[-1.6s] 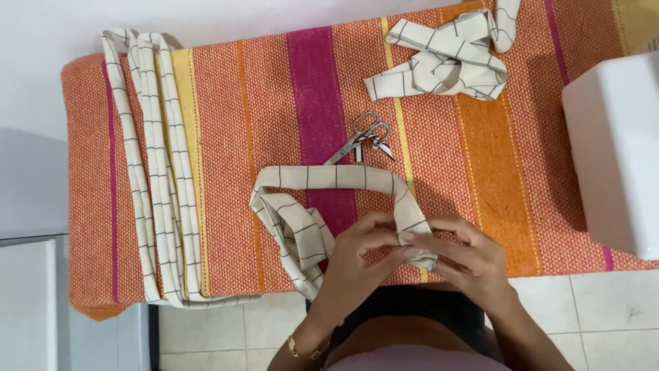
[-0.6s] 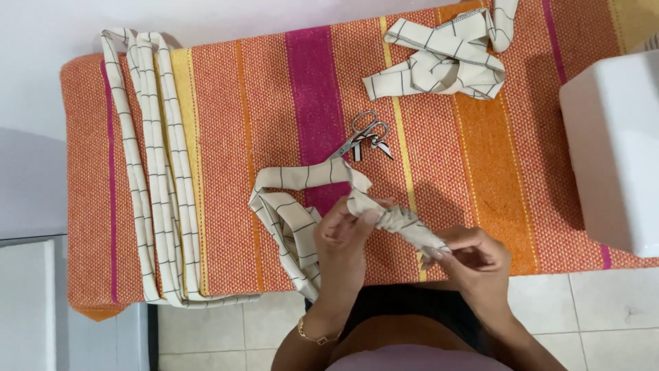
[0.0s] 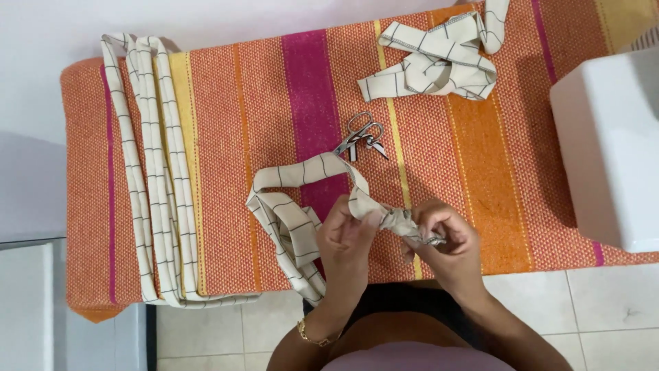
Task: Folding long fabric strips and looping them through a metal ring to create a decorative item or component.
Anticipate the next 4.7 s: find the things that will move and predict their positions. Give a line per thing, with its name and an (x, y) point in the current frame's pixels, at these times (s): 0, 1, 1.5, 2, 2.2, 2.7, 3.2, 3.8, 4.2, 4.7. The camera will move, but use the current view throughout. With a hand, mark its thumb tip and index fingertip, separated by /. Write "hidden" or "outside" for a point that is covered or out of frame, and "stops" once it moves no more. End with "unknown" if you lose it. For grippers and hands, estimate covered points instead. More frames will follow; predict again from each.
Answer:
cream checked fabric strip: (290, 177) (296, 184) (290, 186) (333, 95) (345, 95) (349, 98) (346, 106) stops
left hand: (379, 212)/(375, 218) (415, 231)/(417, 227) (374, 237)/(378, 182) (312, 43)/(370, 57) (377, 104)/(325, 155) (403, 230)/(408, 216) (403, 243)/(405, 236) (403, 243)/(404, 239) (395, 258)/(415, 253) (396, 247)/(402, 237)
right hand: (406, 238)/(426, 237) (415, 253)/(424, 225) (458, 269)/(464, 262) unknown

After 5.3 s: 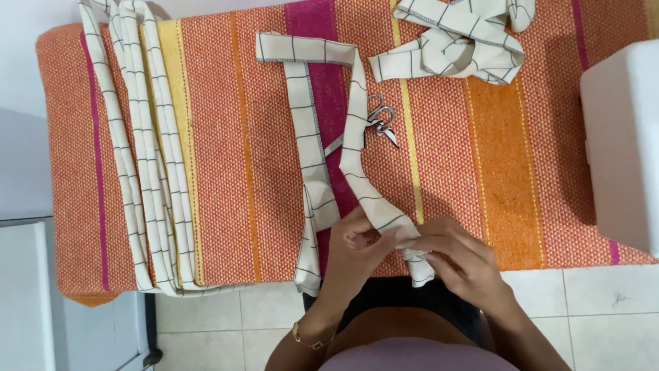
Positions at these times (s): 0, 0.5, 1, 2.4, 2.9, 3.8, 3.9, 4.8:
cream checked fabric strip: (357, 93) (347, 95) (343, 96) (348, 99) (358, 81) (336, 94) (337, 100) (321, 111)
left hand: (408, 230)/(408, 229) (386, 210)/(389, 205) (347, 197)/(339, 173) (419, 235)/(420, 229) (407, 237)/(399, 243) (417, 247)/(413, 237) (418, 252)/(418, 242) (402, 225)/(407, 213)
right hand: (422, 254)/(414, 243) (435, 238)/(437, 241) (456, 243)/(465, 243) (414, 261)/(413, 231) (422, 261)/(415, 255) (418, 264)/(422, 244) (418, 263)/(422, 241) (415, 245)/(401, 237)

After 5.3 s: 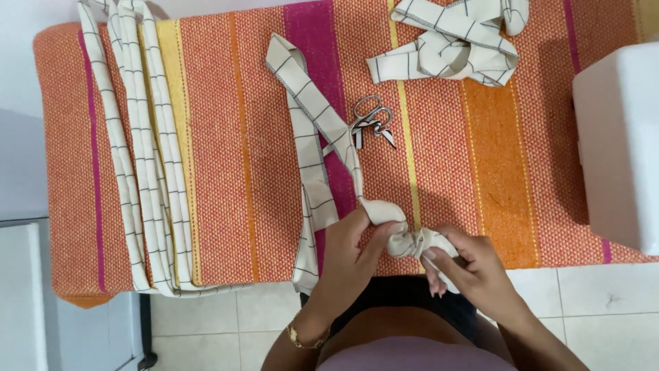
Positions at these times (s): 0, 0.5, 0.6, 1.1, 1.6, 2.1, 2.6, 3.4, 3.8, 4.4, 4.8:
cream checked fabric strip: (323, 115) (328, 115) (328, 115) (329, 115) (329, 114) (328, 115) (329, 113) (326, 114) (328, 116) (330, 107) (328, 102)
left hand: (400, 224)/(407, 221) (403, 231)/(395, 209) (390, 222)/(386, 208) (412, 234)/(414, 224) (414, 242)/(417, 234) (410, 235)/(414, 219) (405, 232)/(403, 218) (344, 191)/(347, 167) (382, 201)/(385, 195) (414, 245)/(415, 233) (412, 233)/(409, 225)
right hand: (423, 254)/(418, 255) (420, 246)/(417, 253) (413, 249)/(412, 260) (415, 250)/(411, 256) (418, 245)/(411, 233) (416, 245)/(417, 230) (417, 249)/(406, 245) (448, 263)/(457, 260) (448, 279)/(456, 248) (414, 241)/(408, 228) (415, 245)/(417, 232)

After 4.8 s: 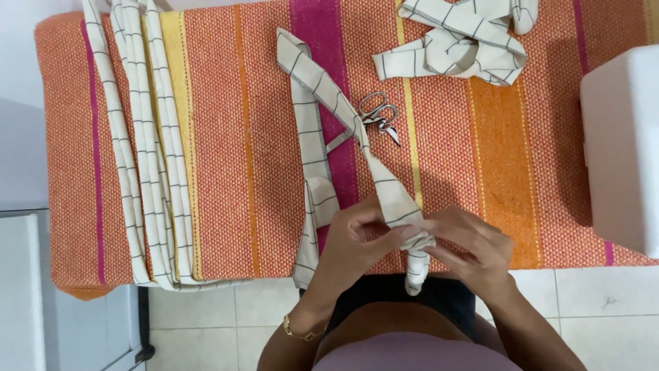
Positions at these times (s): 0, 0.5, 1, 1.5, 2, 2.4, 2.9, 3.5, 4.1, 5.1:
cream checked fabric strip: (335, 100) (336, 103) (362, 95) (359, 95) (307, 136) (326, 155) (362, 140) (364, 150) (378, 154) (365, 160)
left hand: (417, 234)/(414, 226) (412, 230)/(409, 223) (407, 237)/(406, 234) (399, 212)/(398, 204) (323, 184)/(320, 165) (392, 203)/(395, 194) (416, 251)/(413, 235) (419, 235)/(398, 242) (403, 238)/(415, 243) (412, 239)/(405, 247)
right hand: (418, 246)/(421, 233) (415, 251)/(411, 242) (416, 251)/(411, 242) (417, 240)/(413, 223) (458, 265)/(450, 268) (447, 261)/(453, 206) (416, 248)/(411, 232) (412, 249)/(409, 232) (422, 247)/(407, 225) (423, 243)/(414, 232)

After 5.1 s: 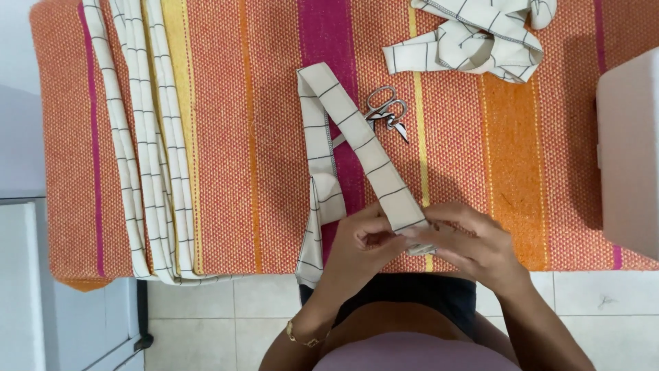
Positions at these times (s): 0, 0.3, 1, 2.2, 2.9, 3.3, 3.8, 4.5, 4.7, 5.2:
cream checked fabric strip: (373, 157) (387, 161) (379, 164) (356, 178) (387, 171) (378, 182) (383, 188) (387, 192) (387, 200) (386, 198)
left hand: (421, 239)/(413, 247) (405, 225)/(403, 232) (408, 222)/(414, 225) (384, 196)/(388, 181) (415, 227)/(414, 222) (422, 243)/(423, 229) (424, 236)/(414, 235) (421, 239)/(418, 231) (416, 248)/(414, 236) (419, 238)/(416, 218)
right hand: (431, 243)/(421, 231) (429, 250)/(414, 243) (432, 247)/(420, 238) (449, 254)/(462, 193) (438, 243)/(428, 234) (428, 250)/(422, 235) (426, 250)/(425, 236) (427, 256)/(426, 233) (429, 261)/(417, 240) (428, 246)/(433, 223)

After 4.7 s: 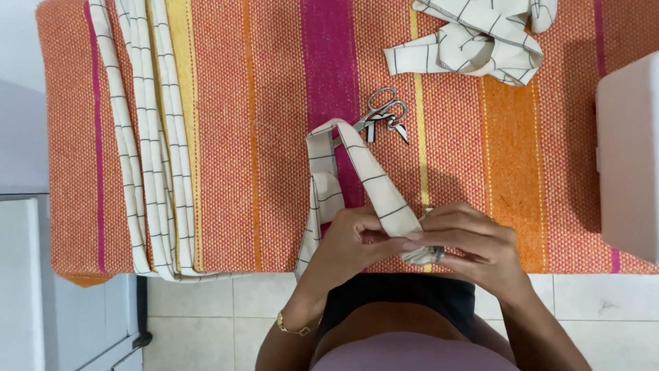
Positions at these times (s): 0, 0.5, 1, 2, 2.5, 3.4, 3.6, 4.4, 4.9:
cream checked fabric strip: (387, 199) (386, 198) (328, 186) (399, 200) (409, 207) (396, 214) (399, 218) (404, 217) (390, 217)
left hand: (415, 247)/(413, 235) (419, 237)/(416, 217) (327, 181)/(329, 170) (419, 226)/(413, 221) (415, 232)/(414, 222) (416, 233)/(411, 224) (422, 244)/(416, 237) (425, 234)/(419, 220) (375, 210)/(371, 188)
right hand: (428, 260)/(416, 239) (427, 246)/(432, 223) (448, 244)/(444, 228) (419, 244)/(419, 231) (425, 244)/(422, 236) (419, 251)/(413, 244) (421, 251)/(422, 240) (421, 242)/(439, 212) (438, 237)/(440, 236)

